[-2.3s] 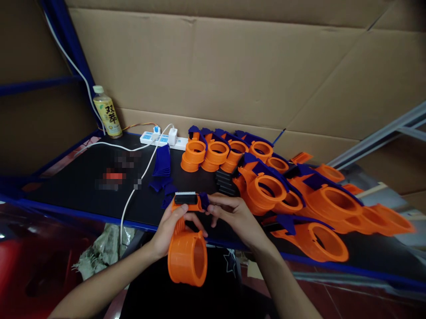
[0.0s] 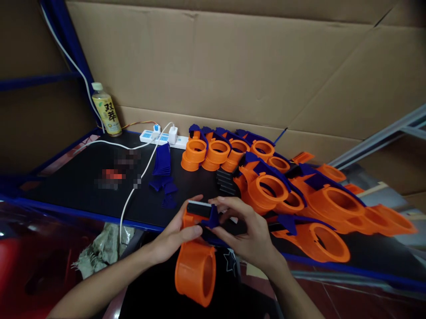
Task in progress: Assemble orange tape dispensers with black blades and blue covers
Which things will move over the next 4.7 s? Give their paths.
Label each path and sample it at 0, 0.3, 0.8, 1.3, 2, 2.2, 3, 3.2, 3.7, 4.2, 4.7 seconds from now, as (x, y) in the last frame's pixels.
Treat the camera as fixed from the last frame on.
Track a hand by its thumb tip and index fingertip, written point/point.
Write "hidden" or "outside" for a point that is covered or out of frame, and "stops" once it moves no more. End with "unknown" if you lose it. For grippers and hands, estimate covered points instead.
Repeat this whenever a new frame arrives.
orange tape dispenser body: (196, 261) (195, 254) (182, 245) (181, 243) (193, 235) (196, 238) (184, 247) (184, 249) (184, 248) (185, 250) (188, 236)
small blue end cap: (212, 217) (199, 221) (170, 206) (170, 206) (184, 213) (191, 217) (198, 223) (198, 223) (197, 225) (191, 223) (179, 205)
long blue cover: hidden hidden hidden (165, 150) (215, 204) (208, 211) (226, 200) (228, 199) (225, 199) (224, 201) (206, 223)
left hand: (200, 225)/(202, 199) (206, 223)/(204, 206) (175, 207)/(184, 194) (172, 208)/(184, 192) (189, 217)/(190, 195) (198, 220)/(197, 201) (202, 231)/(189, 201) (200, 230)/(189, 198) (200, 233)/(193, 196) (193, 225)/(191, 197) (186, 206)/(180, 182)
right hand: (214, 223)/(217, 198) (206, 230)/(195, 202) (169, 157)/(170, 153) (174, 154)/(171, 148) (225, 209)/(224, 205) (214, 226)/(219, 218) (226, 213)/(229, 196) (228, 213)/(230, 194) (225, 212)/(228, 192) (225, 217)/(226, 194) (209, 243)/(202, 215)

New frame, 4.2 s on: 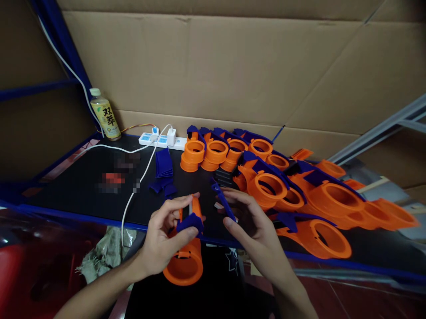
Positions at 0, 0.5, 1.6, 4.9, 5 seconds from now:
orange tape dispenser body: (185, 251) (188, 236) (198, 238) hidden hidden
small blue end cap: (190, 223) (178, 206) (190, 244) hidden hidden
long blue cover: (223, 200) (205, 223) (212, 244) hidden hidden
orange tape dispenser body: (323, 167) (323, 167) (323, 167) (358, 127) (307, 161)
left hand: (192, 225)/(190, 198) (185, 207)/(179, 183) (204, 256)/(198, 206) (200, 210)/(206, 204) (201, 217)/(208, 200)
right hand: (224, 217)/(224, 194) (209, 242)/(201, 215) (213, 224)/(215, 219) (347, 149)/(392, 130) (311, 182)/(329, 159)

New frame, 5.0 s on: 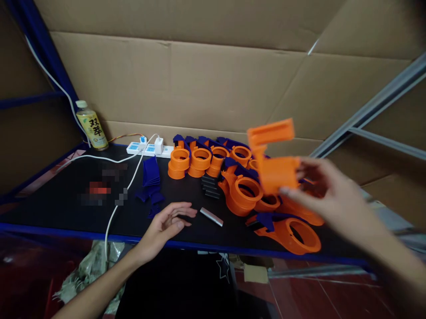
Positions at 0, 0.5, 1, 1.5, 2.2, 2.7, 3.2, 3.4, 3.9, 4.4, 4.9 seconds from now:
orange tape dispenser body: (274, 165) (173, 237) (170, 247) (173, 252) (160, 258) (153, 263) (161, 258) (164, 254) (174, 249) (168, 251) (166, 250)
serrated metal blade: (212, 215) (212, 215) (205, 212) (198, 211) (180, 205) (180, 213) (177, 205) (175, 202) (172, 197) (168, 199) (164, 198)
black plastic blade guard: hidden hidden hidden hidden hidden hidden hidden (206, 196) (186, 203) (172, 205) (168, 204)
left hand: (183, 222)/(191, 205) (165, 206)/(175, 195) (172, 203)/(180, 204) (186, 212)/(188, 210) (179, 209)/(183, 209) (178, 213)/(188, 212) (177, 206)/(184, 205) (175, 203)/(181, 203) (176, 203)/(178, 202) (173, 205)/(173, 203) (172, 204)/(173, 202)
right hand: (277, 183)/(290, 162) (199, 229)/(198, 215) (211, 216)/(209, 217) (205, 211)/(203, 213) (186, 186)/(178, 185) (186, 190)/(183, 188) (215, 198)/(211, 195) (210, 199)/(206, 195) (192, 207)/(185, 197) (183, 211)/(179, 206) (184, 211)/(173, 206)

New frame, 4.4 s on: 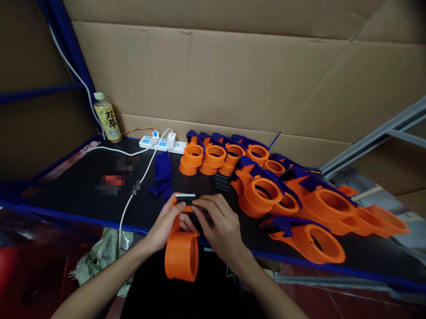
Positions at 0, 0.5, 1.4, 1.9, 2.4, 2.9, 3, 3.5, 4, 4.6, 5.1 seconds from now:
orange tape dispenser body: (181, 246) (180, 246) (173, 257) (179, 248) (178, 248) (177, 249) (176, 251) (179, 253) (181, 251) (176, 250) (180, 249)
black plastic blade guard: (186, 201) (181, 200) (190, 212) (183, 202) (185, 201) (186, 202) (185, 203) (184, 205) hidden hidden hidden
small blue end cap: (166, 195) (166, 195) (170, 193) (186, 183) (194, 200) (195, 206) (195, 208) (196, 211) (193, 211) (175, 215) (165, 210)
left hand: (187, 201)/(186, 199) (186, 200)/(185, 198) (188, 203)/(192, 206) (182, 195)/(185, 200) (184, 196)/(187, 196) (185, 196)/(189, 197) (189, 201)/(189, 197) (191, 213)/(190, 200) (189, 209)/(189, 195) (178, 208)/(187, 195) (176, 210)/(186, 192)
right hand: (197, 208)/(194, 203) (198, 208)/(187, 202) (174, 196)/(175, 193) (191, 183)/(188, 185) (199, 206)/(197, 202) (199, 215)/(192, 196) (199, 215)/(193, 198) (200, 218)/(192, 204) (197, 221)/(189, 200) (168, 163)/(173, 162) (169, 164)/(172, 162)

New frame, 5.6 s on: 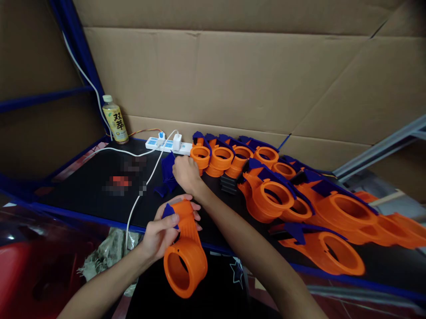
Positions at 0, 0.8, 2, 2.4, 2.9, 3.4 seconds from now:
orange tape dispenser body: (185, 253) (198, 241) (203, 243) (204, 243) (201, 247) (206, 246)
serrated metal blade: hidden hidden hidden (186, 207) (187, 210) (200, 224)
small blue end cap: (169, 214) (177, 210) (185, 212) (192, 222) (191, 228) (197, 247)
long blue cover: (170, 162) (208, 226) (212, 228) (215, 231) (214, 237) (218, 255)
left hand: (178, 211)/(189, 197) (188, 205)/(186, 186) (184, 207)/(186, 191) (194, 216)/(190, 190) (208, 239)/(197, 194) (214, 264)/(209, 208)
right hand: (178, 163)/(178, 164) (199, 242)/(210, 224) (215, 245)/(206, 219) (213, 240)/(211, 219) (214, 239)/(213, 224) (219, 231)/(221, 229)

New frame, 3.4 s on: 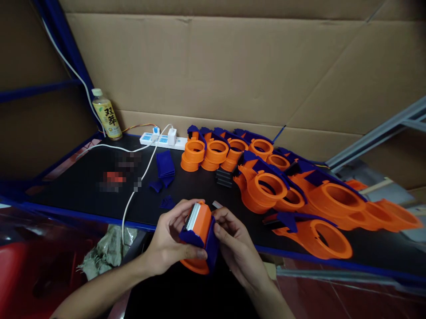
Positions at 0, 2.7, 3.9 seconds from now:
orange tape dispenser body: (199, 237) (342, 168) (342, 168)
left hand: (207, 254)/(203, 201) (196, 202)/(208, 209) (198, 206)/(207, 210)
right hand: (213, 222)/(215, 221) (372, 238)/(368, 217) unknown

